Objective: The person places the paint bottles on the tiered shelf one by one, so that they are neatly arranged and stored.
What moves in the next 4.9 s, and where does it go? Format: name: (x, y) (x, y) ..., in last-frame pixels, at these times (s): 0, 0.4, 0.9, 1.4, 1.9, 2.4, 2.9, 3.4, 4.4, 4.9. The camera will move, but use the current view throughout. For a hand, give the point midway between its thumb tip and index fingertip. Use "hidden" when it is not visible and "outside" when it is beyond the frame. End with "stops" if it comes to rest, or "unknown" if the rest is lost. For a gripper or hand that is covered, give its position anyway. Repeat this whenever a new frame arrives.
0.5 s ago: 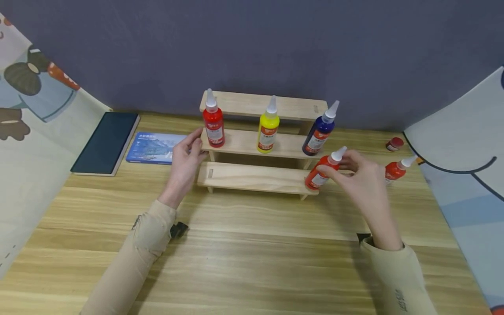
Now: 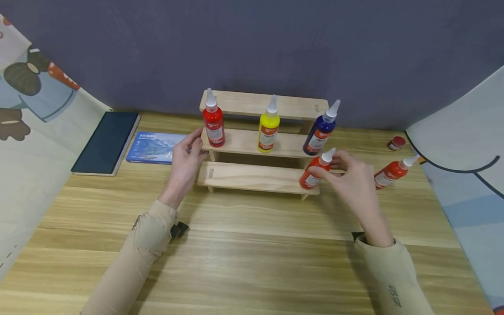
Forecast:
right hand: (320, 166) (319, 166) (319, 166) (344, 157) (390, 150) (415, 152) (411, 160) (396, 170) (398, 170) (394, 167)

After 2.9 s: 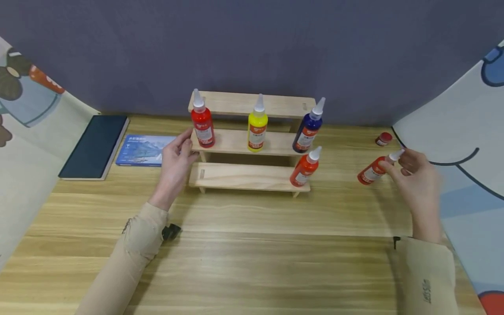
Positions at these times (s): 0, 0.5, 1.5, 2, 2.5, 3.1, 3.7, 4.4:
orange-red paint bottle with white nozzle: (376, 170) (377, 168) (377, 169) (372, 167) (368, 166) (360, 173) (329, 189) (289, 187)
right hand: (397, 155) (383, 165) (385, 165) (381, 162) (377, 162) (369, 172) (339, 188) (295, 185)

